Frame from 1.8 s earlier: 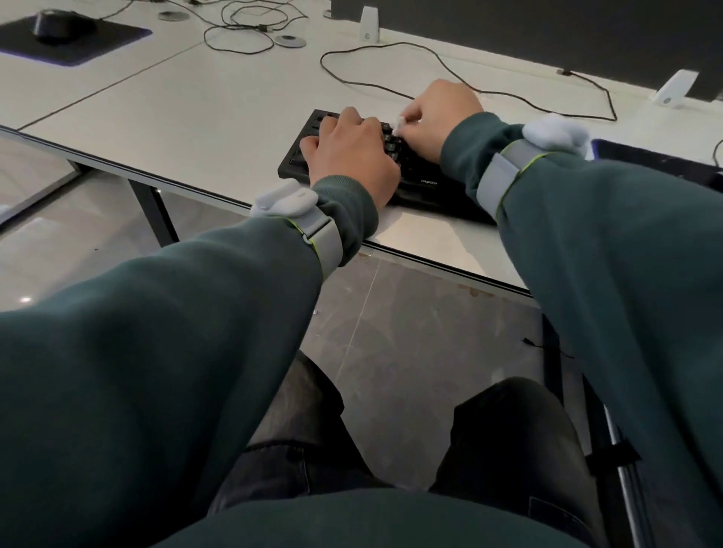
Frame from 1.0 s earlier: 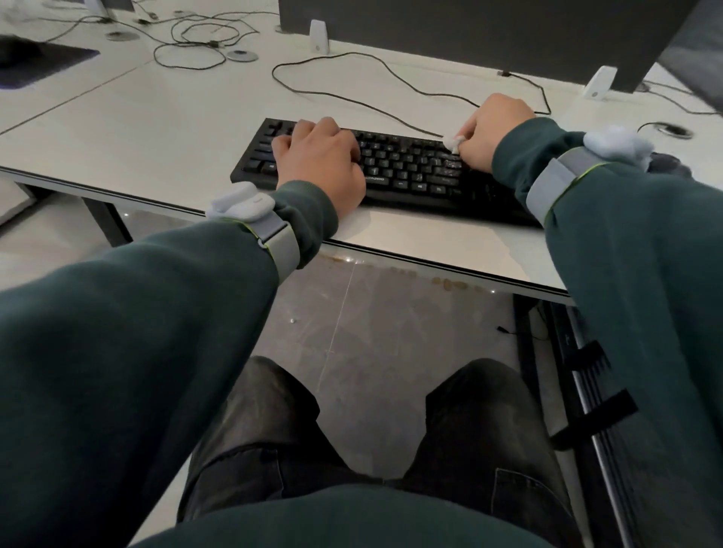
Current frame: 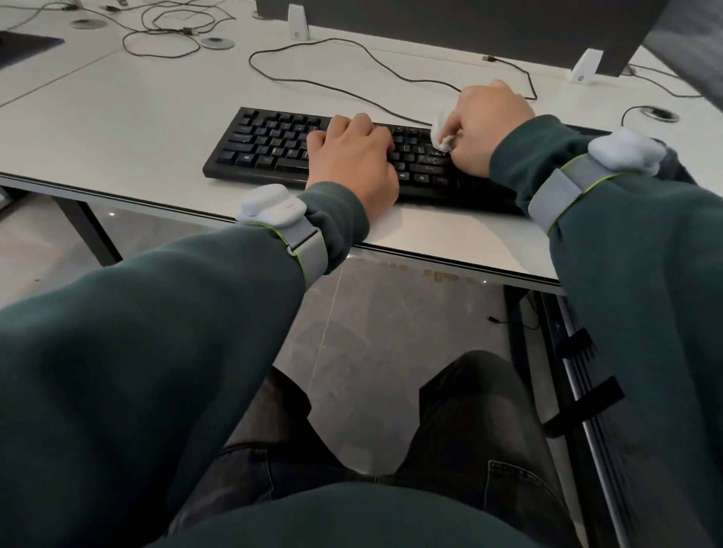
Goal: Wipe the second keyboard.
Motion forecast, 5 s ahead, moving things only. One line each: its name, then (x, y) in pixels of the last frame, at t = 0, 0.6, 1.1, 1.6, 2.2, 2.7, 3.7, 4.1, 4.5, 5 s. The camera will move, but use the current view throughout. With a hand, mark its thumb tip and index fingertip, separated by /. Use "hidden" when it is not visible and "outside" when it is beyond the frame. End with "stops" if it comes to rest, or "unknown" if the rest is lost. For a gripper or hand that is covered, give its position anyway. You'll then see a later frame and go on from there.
small white wipe: (441, 133) (417, 134) (428, 138) (431, 148) (405, 151) (413, 159) (435, 149) (437, 151) (436, 159) (454, 150)
right hand: (461, 140)/(448, 159) (429, 160)/(429, 179) (435, 156)/(428, 172) (440, 166)/(447, 193) (433, 195)/(409, 169) (420, 171)/(419, 177) (429, 161)/(435, 173) (439, 157)/(441, 178) stops

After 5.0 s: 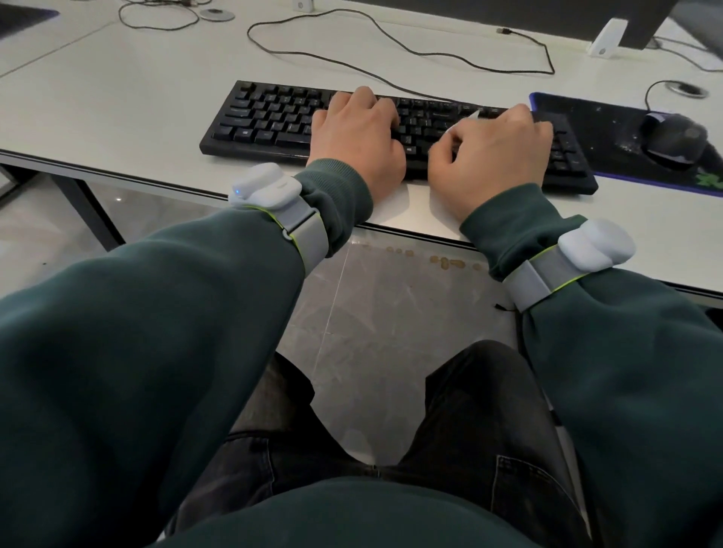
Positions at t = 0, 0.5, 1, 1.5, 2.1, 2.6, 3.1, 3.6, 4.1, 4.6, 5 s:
small white wipe: (465, 122) (458, 110) (454, 117) (429, 104) (467, 119) (501, 132) (509, 128) (537, 141) (501, 164) (525, 158) (539, 136)
left hand: (385, 138)/(389, 122) (387, 138)/(390, 122) (386, 138)/(389, 125) (386, 138)/(387, 121) (382, 135)/(387, 119) (417, 146)/(421, 128) (422, 147)/(428, 137) (452, 162)/(473, 138) (485, 180)/(483, 121) (467, 171)/(467, 144) (503, 172)/(490, 163)
right hand: (451, 133)/(456, 154) (437, 140)/(445, 138) (451, 133)/(456, 154) (417, 120)/(421, 143) (458, 109)/(459, 130) (520, 158)/(506, 162) (513, 169)/(503, 140) (548, 184)/(534, 168) (508, 167)/(492, 142) (532, 165)/(524, 171) (557, 147)/(535, 138)

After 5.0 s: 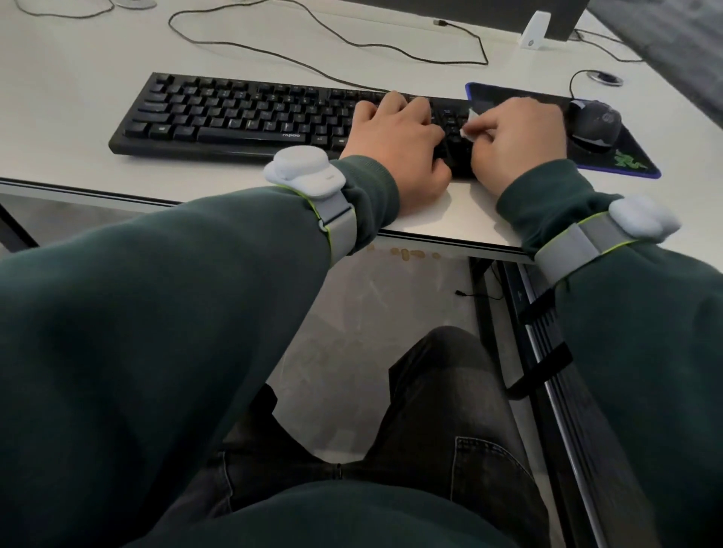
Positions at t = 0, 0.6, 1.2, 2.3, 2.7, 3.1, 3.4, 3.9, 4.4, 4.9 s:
small white wipe: (471, 124) (467, 135) (472, 136) (454, 133) (472, 116) (465, 106) (467, 109) (482, 106) (467, 102) (442, 105)
left hand: (439, 160)/(427, 153) (432, 155)/(421, 142) (435, 155)/(418, 148) (427, 147)/(415, 147) stops
right hand: (487, 134)/(468, 126) (478, 162)/(463, 148) (491, 140)/(472, 126) (462, 144)/(457, 145) (470, 136)/(476, 148) (486, 111)/(481, 139) (486, 109)/(493, 138) (501, 109)/(512, 138) (485, 105)/(490, 131) (441, 117)/(444, 144)

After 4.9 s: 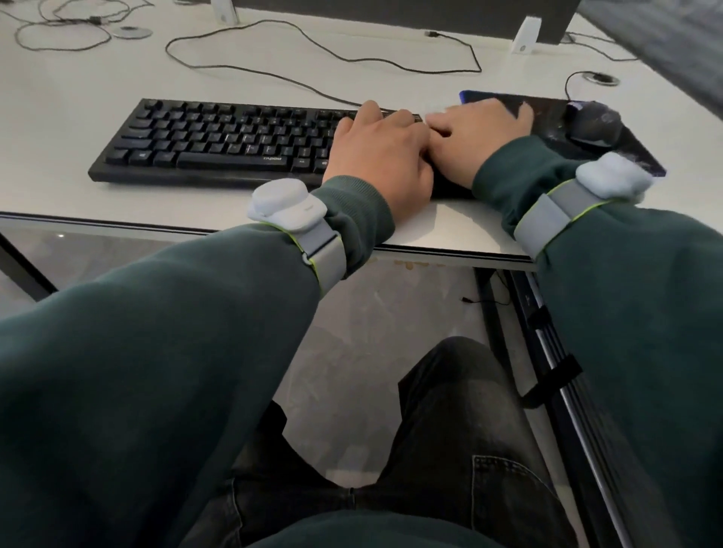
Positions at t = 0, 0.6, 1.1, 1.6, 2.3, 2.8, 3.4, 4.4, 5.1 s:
small white wipe: (435, 114) (433, 126) (437, 128) (436, 114) (480, 117) (463, 105) (463, 122) (440, 136) (436, 151)
right hand: (435, 127)/(440, 153) (441, 138)/(432, 154) (438, 143)/(446, 179) (448, 122)/(452, 150) (495, 124)/(507, 149) (480, 111)/(481, 139) (477, 124)/(483, 151) (440, 153)/(433, 154) (442, 176)/(430, 166)

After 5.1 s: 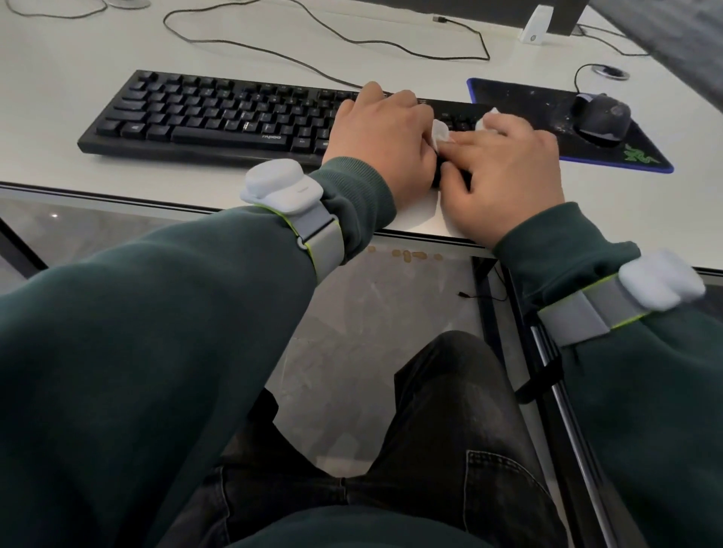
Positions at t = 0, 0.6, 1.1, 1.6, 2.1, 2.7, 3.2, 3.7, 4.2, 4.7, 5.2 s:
small white wipe: (445, 133) (487, 133) (437, 101) (431, 108) (469, 91) (515, 113) (439, 145) (447, 153) (454, 149) (460, 143) (443, 157)
left hand: (421, 135)/(416, 138) (412, 132)/(418, 132) (404, 131)/(409, 127) (407, 130)/(417, 128) (404, 131)/(416, 131) (402, 128)/(415, 132) (402, 128)/(413, 129) (404, 133)/(416, 135) stops
right hand: (450, 160)/(438, 150) (484, 155)/(489, 167) (459, 111)/(454, 116) (451, 115)/(440, 128) (477, 105)/(474, 120) (517, 125)/(520, 158) (442, 142)/(438, 141) (455, 159)/(445, 142) (470, 167)/(456, 174) (469, 167)/(453, 172) (456, 169)/(442, 176)

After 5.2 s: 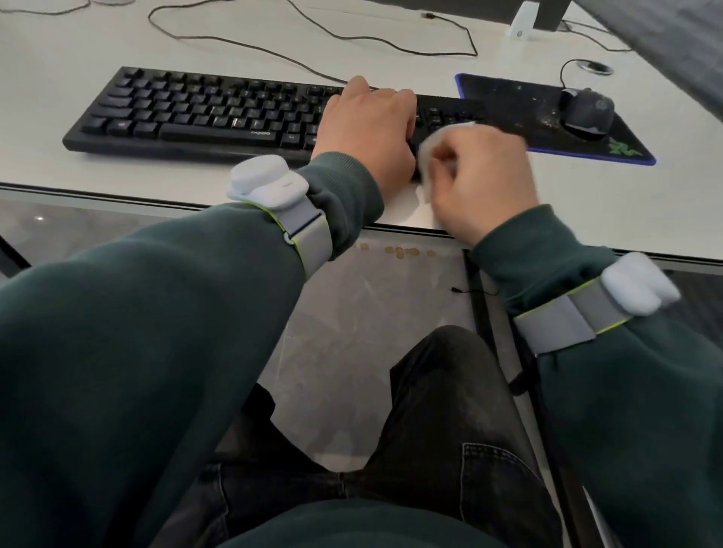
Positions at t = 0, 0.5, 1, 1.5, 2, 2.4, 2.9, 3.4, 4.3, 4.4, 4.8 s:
small white wipe: (430, 153) (289, 132) (85, 103) (123, 78) (108, 87) (104, 72) (149, 72) (217, 80) (124, 64) (106, 62) (92, 80)
left hand: (386, 130)/(402, 130) (64, 94)/(52, 69) outside/(62, 79) (71, 101)/(97, 89) (42, 87)/(84, 104) (74, 90)/(100, 106) (90, 89)/(112, 85) (87, 88)/(109, 80) (42, 101)/(49, 75) (38, 98)/(41, 75) outside/(39, 84)
right hand: (443, 164)/(430, 171) (305, 162)/(307, 174) (71, 114)/(102, 123) (131, 64)/(150, 71) (111, 82)/(135, 90) (104, 66)/(114, 71) (153, 62)/(153, 71) (220, 71)/(218, 78) (124, 45)/(110, 36) (100, 49)/(87, 40) (83, 76)/(75, 49)

